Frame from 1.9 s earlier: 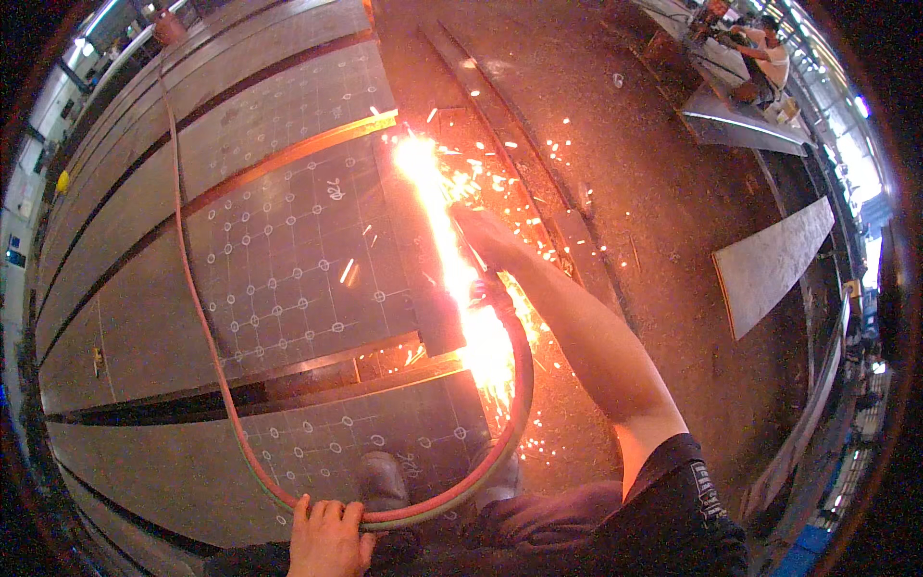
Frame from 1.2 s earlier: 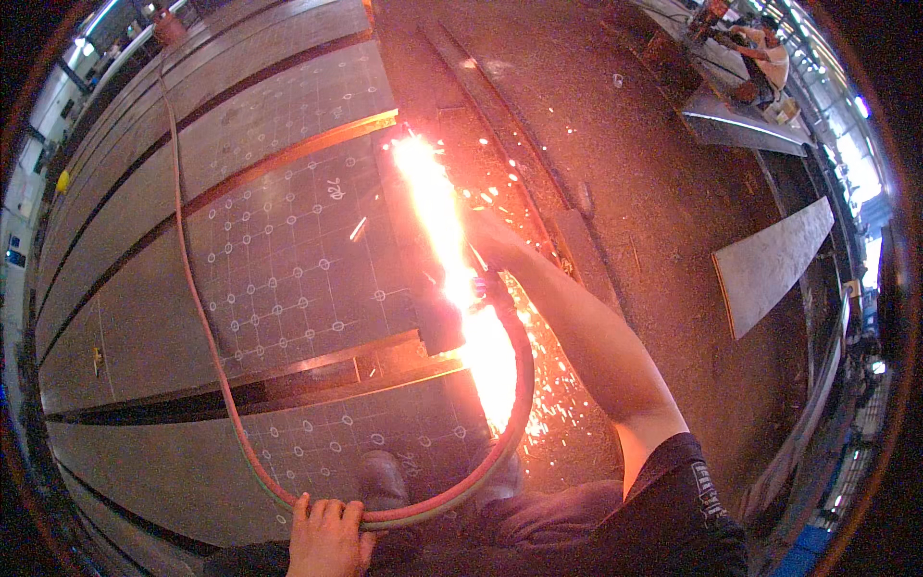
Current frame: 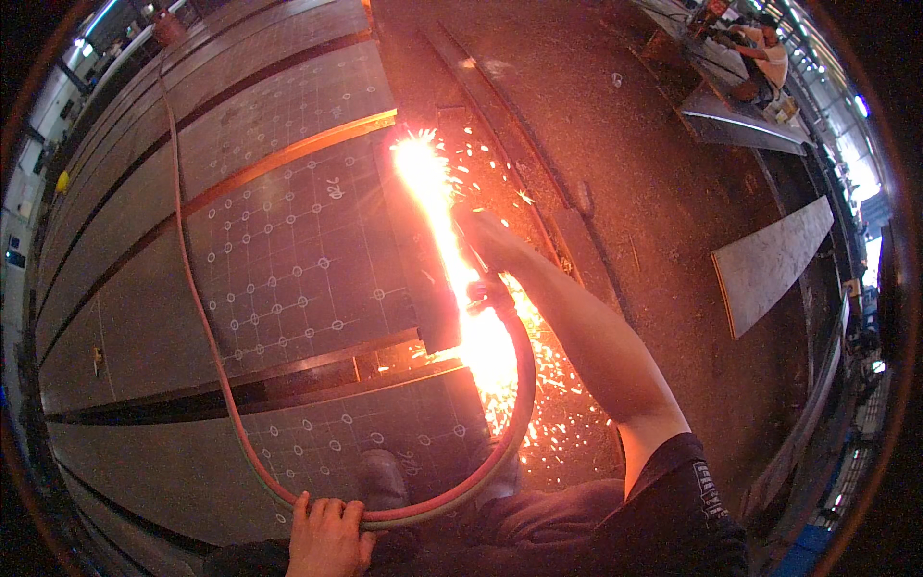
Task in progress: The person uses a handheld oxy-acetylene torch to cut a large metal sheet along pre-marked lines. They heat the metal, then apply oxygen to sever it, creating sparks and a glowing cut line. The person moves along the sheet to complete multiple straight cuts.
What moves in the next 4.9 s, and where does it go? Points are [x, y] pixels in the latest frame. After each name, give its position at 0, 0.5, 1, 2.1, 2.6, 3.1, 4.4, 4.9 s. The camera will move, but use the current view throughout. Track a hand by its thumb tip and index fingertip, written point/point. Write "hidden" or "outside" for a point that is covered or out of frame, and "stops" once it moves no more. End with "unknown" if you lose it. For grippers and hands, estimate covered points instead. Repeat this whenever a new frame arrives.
oxy-acetylene cutting torch: [460, 231] [465, 230] [461, 230] [463, 229] [456, 213] [440, 193] [355, 272] [332, 341]
red and green twin gas hose: [378, 519] [379, 519] [379, 520] [381, 521] [377, 518] [256, 507] [203, 532] [81, 510]
left hand: [369, 535]/[359, 506] [367, 536]/[359, 506] [368, 538]/[359, 508] [369, 537]/[359, 508] [364, 535]/[355, 508] [243, 521]/[233, 490] [119, 499]/[109, 493] [80, 475]/[71, 469]
right hand: [455, 211]/[456, 235] [457, 209]/[458, 235] [453, 209]/[454, 235] [455, 210]/[456, 239] [456, 196]/[457, 223] [434, 200]/[431, 209] [353, 281]/[334, 276] [321, 360]/[305, 348]

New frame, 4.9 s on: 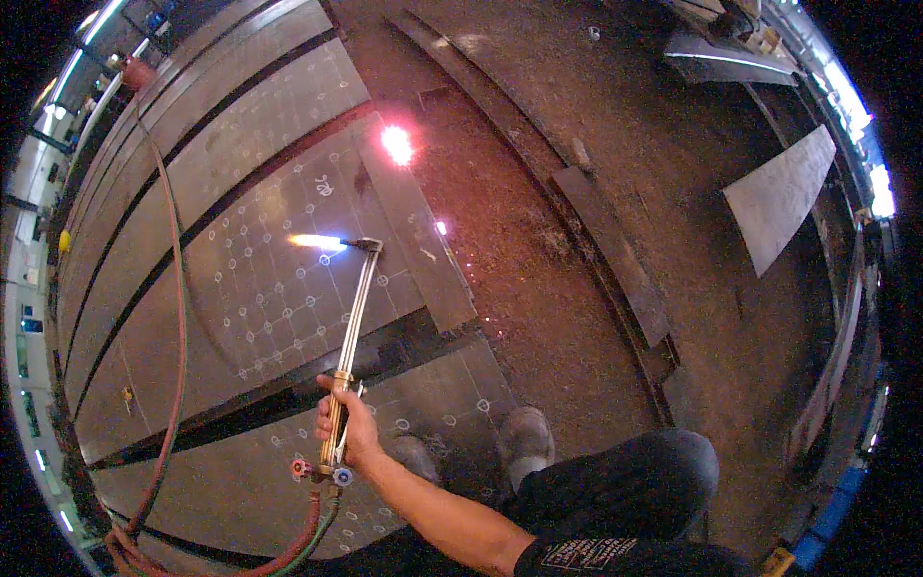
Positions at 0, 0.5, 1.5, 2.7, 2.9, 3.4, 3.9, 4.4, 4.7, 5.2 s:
oxy-acetylene cutting torch: [345, 368] [351, 366] [352, 369] [345, 367] [334, 270] [442, 143] [433, 205] stops
red and green twin gas hose: [159, 570] [174, 569] [180, 570] [175, 569] [184, 563] [350, 488] [384, 491] stops
left hand: [152, 541]/[142, 538] [151, 540]/[139, 536] [155, 536]/[137, 532] [164, 540]/[140, 532] [171, 536]/[146, 524] [357, 510]/[329, 489] [389, 510]/[360, 492] stops
right hand: [338, 389]/[321, 378] [345, 382]/[329, 373] [346, 385]/[335, 390] [341, 381]/[324, 381] [363, 261]/[313, 278] [446, 131]/[443, 163] [434, 205]/[440, 232] [432, 202]/[439, 229] [432, 205]/[440, 233] [434, 221]/[437, 239]

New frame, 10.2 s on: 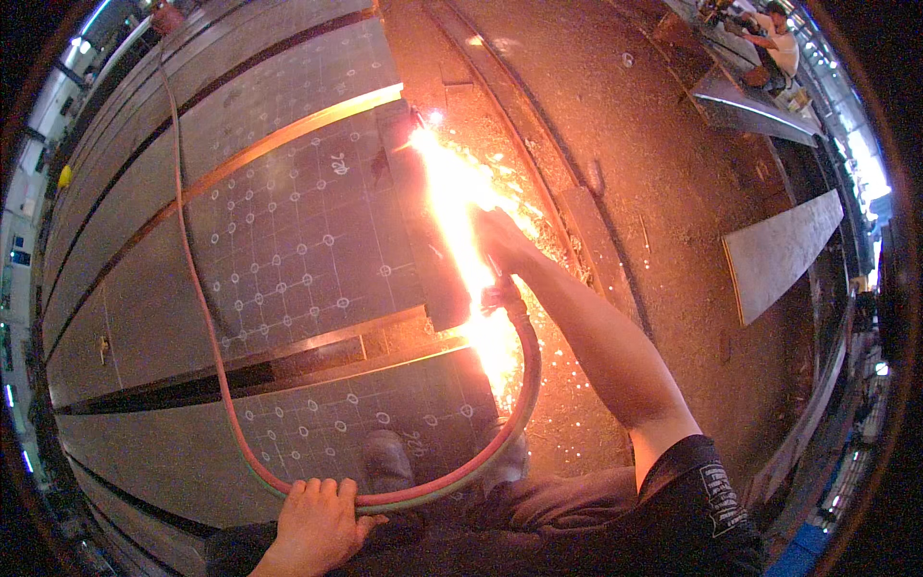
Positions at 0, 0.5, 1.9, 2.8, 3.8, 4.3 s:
right hand: [462, 215]/[466, 219] [463, 201]/[467, 232] [463, 205]/[461, 230] [469, 231]/[463, 226] [460, 209]/[468, 239] [469, 216]/[476, 231]

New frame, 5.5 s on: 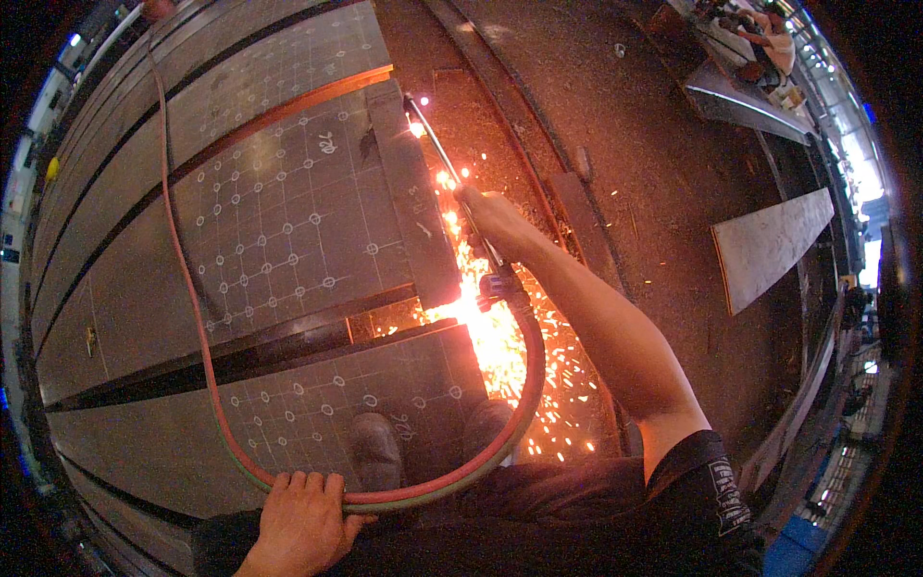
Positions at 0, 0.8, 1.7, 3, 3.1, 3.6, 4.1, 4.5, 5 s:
right hand: [458, 187]/[459, 217] [469, 202]/[473, 207] [464, 203]/[466, 212] [465, 216]/[468, 214] [469, 214]/[475, 213] [466, 193]/[465, 221] [461, 190]/[463, 221] [463, 192]/[461, 217] [457, 219]/[458, 215]

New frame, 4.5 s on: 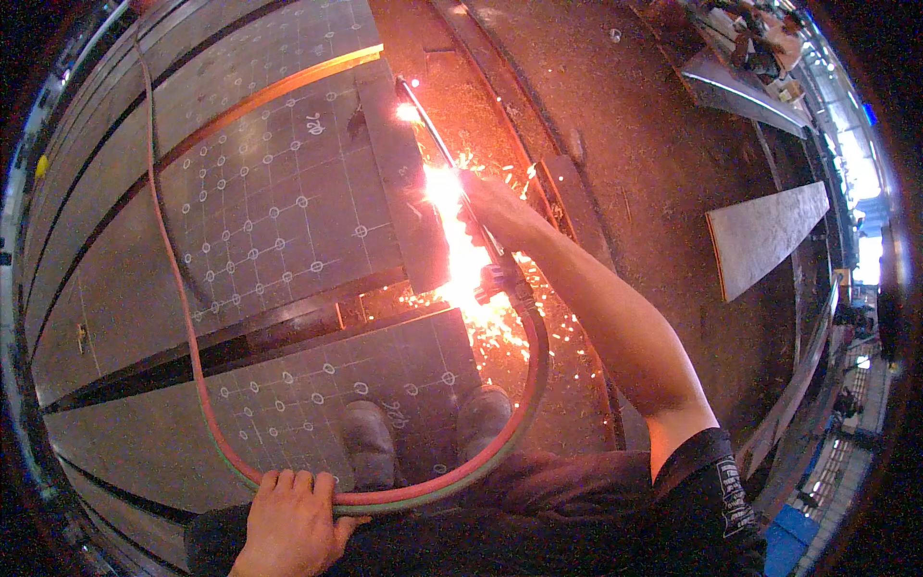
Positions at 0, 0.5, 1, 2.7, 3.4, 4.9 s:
right hand: [457, 173]/[454, 199] [451, 202]/[451, 198] [457, 176]/[457, 204] [459, 177]/[461, 215] [455, 191]/[461, 212] [461, 188]/[463, 218]

